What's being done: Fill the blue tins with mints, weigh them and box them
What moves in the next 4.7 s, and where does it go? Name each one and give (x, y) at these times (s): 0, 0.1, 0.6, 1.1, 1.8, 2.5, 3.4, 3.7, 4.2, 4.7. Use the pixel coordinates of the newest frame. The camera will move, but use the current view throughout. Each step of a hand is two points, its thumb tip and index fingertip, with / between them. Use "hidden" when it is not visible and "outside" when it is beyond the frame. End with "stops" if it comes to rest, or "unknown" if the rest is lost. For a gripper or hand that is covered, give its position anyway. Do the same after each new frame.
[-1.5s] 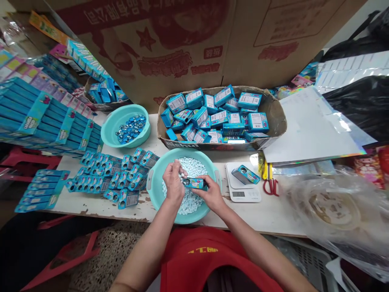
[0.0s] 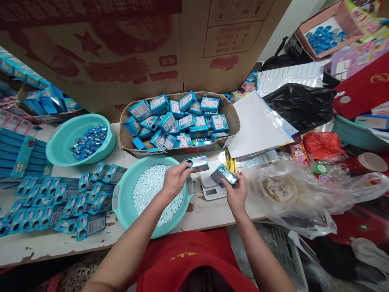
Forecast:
blue mint tin: (226, 175) (217, 173) (215, 172) stops
blue mint tin: (198, 164) (187, 169) (175, 199) (173, 201) (177, 202) (209, 219) (227, 215) (228, 212) (225, 216) (224, 218)
left hand: (192, 169)/(193, 169) (182, 175)/(183, 175) (147, 188)/(158, 192) (159, 181)/(167, 190) (155, 183)/(158, 191) (167, 186)/(165, 192) (212, 143)/(211, 155) (209, 142)/(210, 154) (206, 148)/(205, 154) (218, 171)/(218, 171)
right hand: (223, 179)/(231, 174) (217, 175)/(224, 170) (172, 207)/(176, 197) (171, 208)/(176, 197) (173, 215)/(179, 198) (206, 227)/(207, 213) (225, 220)/(226, 212) (226, 217)/(227, 209) (224, 221)/(225, 214) (223, 224)/(223, 214)

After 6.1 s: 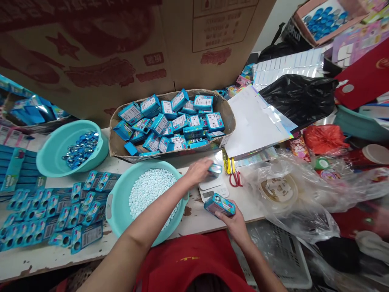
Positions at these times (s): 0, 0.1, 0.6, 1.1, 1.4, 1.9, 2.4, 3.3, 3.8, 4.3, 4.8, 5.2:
blue mint tin: (215, 168) (207, 157) (184, 200) (178, 217) (178, 218) (165, 233) (172, 220) (90, 248) (61, 257) stops
blue mint tin: (220, 206) (220, 193) (212, 172) (212, 172) (212, 172) (212, 172) (212, 172) (188, 188) (167, 203) (91, 256) (79, 249) (79, 249)
blue mint tin: hidden hidden hidden hidden hidden hidden hidden hidden hidden hidden (188, 133) (175, 176)
left hand: (209, 171)/(214, 164) (205, 164)/(206, 156) (185, 204)/(184, 191) (155, 190)/(165, 194) (158, 195)/(166, 198) (149, 200)/(149, 195) (155, 205)/(157, 204) (93, 250)/(89, 247) (131, 245)/(122, 220) (94, 258)/(90, 254) (106, 230)/(96, 222) (174, 210)/(170, 199)
right hand: (216, 210)/(221, 201) (215, 197)/(221, 190) (197, 201)/(204, 183) (176, 221)/(182, 211) (177, 221)/(182, 212) (167, 245)/(171, 223) (173, 228)/(177, 212) unknown

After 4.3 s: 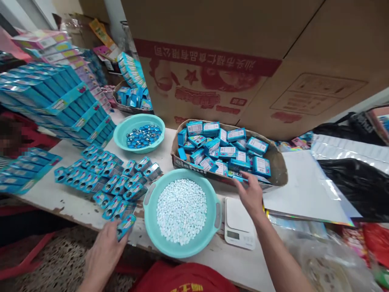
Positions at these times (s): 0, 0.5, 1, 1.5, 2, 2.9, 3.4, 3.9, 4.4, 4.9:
blue mint tin: (126, 226) (129, 214) stops
blue mint tin: hidden (237, 164) (229, 198) (235, 215) (217, 224) (197, 217) (196, 217) (197, 219) (203, 219) (209, 206)
left hand: (125, 230)/(121, 224) (145, 211)/(140, 199) (199, 228)/(196, 214) (187, 230)/(188, 227) (182, 202)/(180, 206) (191, 190)/(188, 198) (190, 191)/(188, 195) (190, 194)/(190, 197) (181, 183)/(184, 185) (204, 228)/(205, 220)
right hand: (234, 178)/(238, 172) (235, 166)/(239, 163) (233, 200)/(231, 199) (241, 221)/(249, 209) (215, 235)/(218, 216) (191, 223)/(196, 214) (191, 221)/(196, 214) (192, 223)/(197, 215) (202, 224)/(206, 214) (208, 210)/(214, 205)

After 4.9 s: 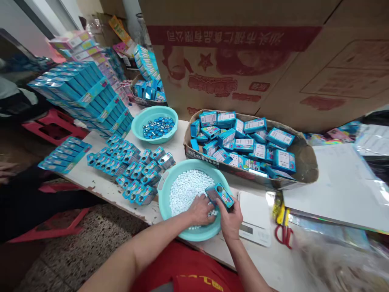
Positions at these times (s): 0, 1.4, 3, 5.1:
blue mint tin: (220, 195) (203, 207) (260, 212) (262, 211)
left hand: (214, 217)/(215, 209) (198, 177)/(198, 183) (202, 216)/(193, 200) (197, 190)/(198, 194)
right hand: (219, 199)/(226, 196) (203, 210)/(207, 204) (259, 215)/(266, 211) (208, 204)/(216, 192)

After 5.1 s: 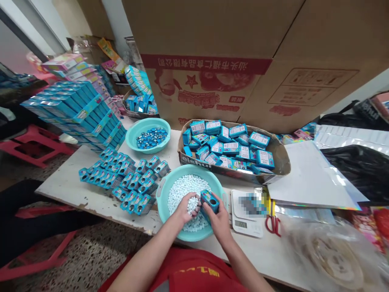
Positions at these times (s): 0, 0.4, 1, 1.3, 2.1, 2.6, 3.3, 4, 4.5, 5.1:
blue mint tin: (210, 203) (203, 212) (203, 207) (202, 209) (203, 203) (206, 203) (223, 203) (209, 198) (200, 203) (204, 202)
left hand: (195, 194)/(196, 197) (199, 195)/(200, 199) (191, 180)/(192, 185) (191, 181)/(192, 187) (196, 181)/(196, 187) (201, 182)/(202, 187) (199, 201)/(198, 197) (191, 200)/(190, 204) (189, 179)/(189, 184) (194, 176)/(193, 183)
right hand: (206, 203)/(212, 192) (202, 216)/(206, 196) (198, 210)/(202, 201) (196, 210)/(199, 202) (198, 206)/(201, 198) (201, 206)/(204, 197) (218, 205)/(222, 197) (205, 200)/(210, 193) (195, 207)/(198, 199) (198, 204)/(201, 196)

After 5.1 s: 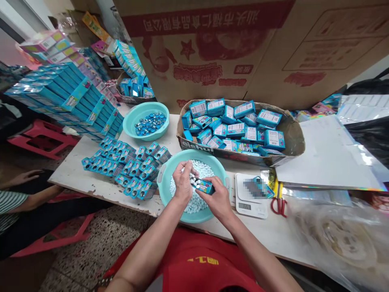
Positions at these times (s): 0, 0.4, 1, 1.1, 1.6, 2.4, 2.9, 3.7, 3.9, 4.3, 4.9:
blue mint tin: (258, 187) (258, 187) (258, 187) (258, 187) (258, 187) (258, 187) (259, 187) (229, 187) (194, 203) (146, 201) (150, 196)
blue mint tin: (204, 187) (204, 185) (205, 183) (206, 186) (217, 194) (234, 221) stops
left hand: (192, 161)/(192, 168) (191, 158)/(193, 166) (195, 157)/(195, 165) (197, 159)/(198, 167) (190, 159)/(188, 166) (201, 191)/(200, 194) (192, 195)/(193, 192) (203, 198)/(202, 176) (194, 208)/(197, 193) (145, 204)/(143, 194) (179, 191)/(179, 184)
right hand: (198, 189)/(201, 181) (200, 187)/(203, 180) (203, 186)/(205, 178) (203, 187)/(205, 179) (215, 199)/(219, 188) (234, 227)/(239, 218) (257, 187)/(263, 185) (223, 195)/(226, 185) (202, 202)/(203, 185) (234, 156)/(238, 152) (220, 136)/(226, 135)

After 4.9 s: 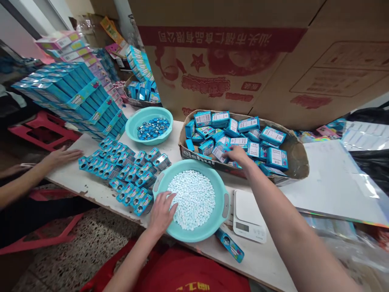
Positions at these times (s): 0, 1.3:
blue mint tin: (226, 150) (203, 201)
left hand: (175, 202)/(176, 195) (192, 189)/(191, 190)
right hand: (223, 149)/(230, 148) (203, 206)/(205, 196)

